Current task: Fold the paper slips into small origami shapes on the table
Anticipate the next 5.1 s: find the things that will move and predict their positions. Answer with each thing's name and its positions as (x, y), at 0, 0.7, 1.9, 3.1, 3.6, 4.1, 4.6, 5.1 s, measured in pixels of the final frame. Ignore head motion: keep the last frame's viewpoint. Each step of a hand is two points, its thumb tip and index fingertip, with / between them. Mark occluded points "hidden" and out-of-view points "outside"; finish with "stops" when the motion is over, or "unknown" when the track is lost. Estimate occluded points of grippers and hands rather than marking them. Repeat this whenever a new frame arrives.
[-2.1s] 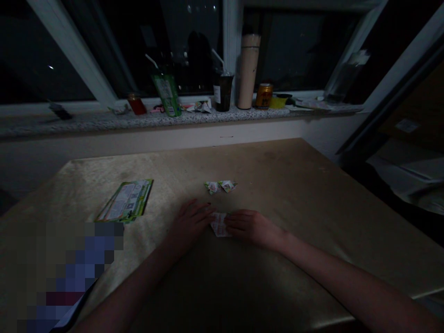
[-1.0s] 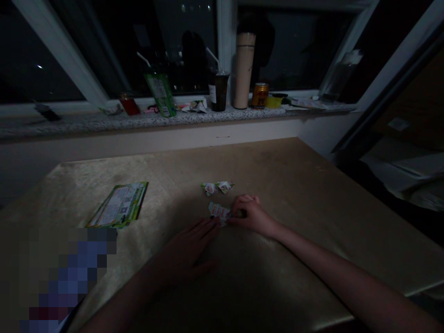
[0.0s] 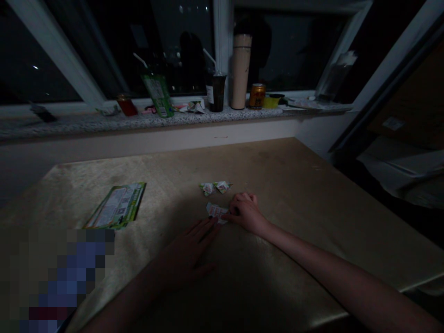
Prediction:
printed paper slip: (217, 215) (218, 214) (219, 215) (219, 215) (218, 221) (216, 224) stops
left hand: (215, 265)/(222, 226) (212, 262)/(221, 227) (216, 257)/(223, 227) (209, 256)/(218, 228) (209, 242)/(218, 227) (214, 236)/(218, 226) (211, 228)/(216, 225) (211, 225)/(216, 224)
right hand: (221, 215)/(233, 216) (221, 215)/(233, 215) (230, 229)/(227, 228) (242, 213)/(235, 215) (229, 232)/(219, 222) (224, 236)/(220, 230) (224, 236)/(224, 226) (233, 227)/(233, 230)

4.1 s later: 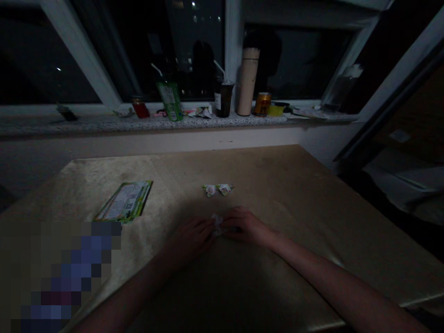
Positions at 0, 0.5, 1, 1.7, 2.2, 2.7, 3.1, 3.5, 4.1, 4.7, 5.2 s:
left hand: (214, 236)/(219, 227) (212, 228)/(217, 226) (212, 225)/(216, 224) (214, 229)/(217, 222) (213, 229)/(218, 223) (214, 229)/(219, 221) (203, 233)/(216, 228) (199, 236)/(215, 228) (206, 244)/(217, 227) (196, 239)/(207, 230) (211, 260)/(224, 228)
right hand: (224, 236)/(220, 230) (224, 237)/(224, 227) (233, 229)/(233, 232) (221, 226)/(227, 227) (224, 226)/(221, 219) (228, 241)/(216, 235) (225, 234)/(218, 226) (227, 233)/(219, 227) stops

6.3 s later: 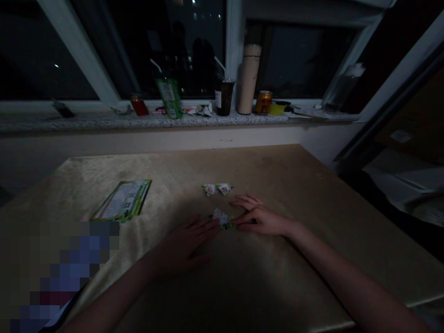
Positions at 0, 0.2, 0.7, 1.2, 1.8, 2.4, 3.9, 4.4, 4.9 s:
printed paper slip: (221, 220) (222, 221) (219, 219) (217, 226) (211, 226) (218, 216) stops
right hand: (241, 230)/(232, 226) (243, 229)/(235, 226) (226, 223)/(227, 217) (227, 225)/(223, 218) (221, 230)/(222, 225) (231, 222)/(223, 221) (230, 228)/(232, 221) stops

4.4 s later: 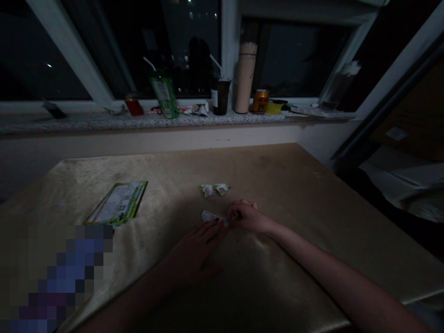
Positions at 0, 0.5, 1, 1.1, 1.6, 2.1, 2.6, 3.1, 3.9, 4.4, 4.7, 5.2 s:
printed paper slip: (215, 219) (215, 219) (216, 219) (217, 219) (225, 229) (219, 218) (218, 219) (218, 219) (216, 220) (217, 220) (216, 222) (213, 228)
left hand: (221, 268)/(229, 230) (224, 270)/(231, 231) (223, 268)/(230, 231) (221, 267)/(230, 232) (220, 275)/(234, 244) (205, 250)/(213, 223) (214, 264)/(222, 226) (217, 269)/(223, 226) (219, 271)/(224, 225) (219, 272)/(224, 226) (212, 251)/(223, 226) (208, 241)/(210, 228)
right hand: (230, 225)/(228, 222) (230, 226)/(230, 220) (234, 223)/(229, 219) (235, 219)/(227, 215) (225, 224)/(215, 217) (228, 224)/(223, 212) (222, 230)/(220, 218) (229, 221)/(223, 213) (230, 230)/(222, 230) (226, 232)/(222, 225) (226, 233)/(223, 229) (225, 231)/(223, 231)

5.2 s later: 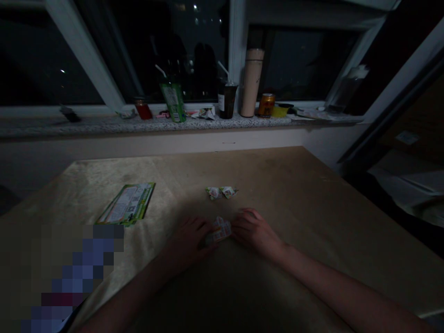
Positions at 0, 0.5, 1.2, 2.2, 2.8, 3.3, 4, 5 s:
left hand: (215, 243)/(217, 231) (214, 233)/(218, 232) (214, 226)/(221, 222) (213, 239)/(227, 228) (209, 241)/(223, 229) (220, 255)/(226, 229) (227, 265)/(222, 233) (220, 263)/(214, 236)
right hand: (232, 234)/(229, 234) (232, 229)/(235, 231) (231, 225)/(237, 225) (233, 223)/(237, 223) (230, 245)/(221, 234) (228, 242)/(221, 229) (230, 236)/(224, 231) (243, 233)/(233, 231)

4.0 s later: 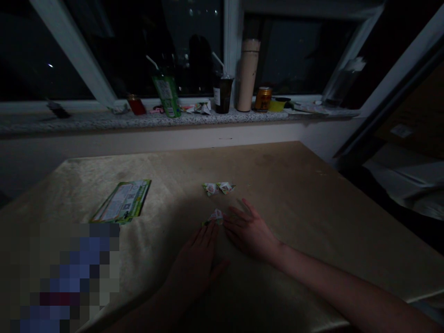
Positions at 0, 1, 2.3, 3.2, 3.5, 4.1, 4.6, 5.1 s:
printed paper slip: (216, 218) (219, 219) (222, 223) (227, 223) (227, 223) (225, 222) (226, 223) (222, 221)
left hand: (224, 259)/(219, 228) (218, 257)/(212, 231) (208, 227)/(215, 222) (228, 262)/(236, 231) (232, 265)/(239, 229) (233, 263)/(238, 230) (233, 264)/(238, 230) (232, 266)/(239, 230)
right hand: (228, 231)/(221, 227) (240, 227)/(231, 226) (234, 228)/(233, 228) (236, 223)/(237, 220) (233, 221)/(236, 218) (234, 223)/(236, 213) (236, 223)/(238, 217) (234, 213)/(223, 211)

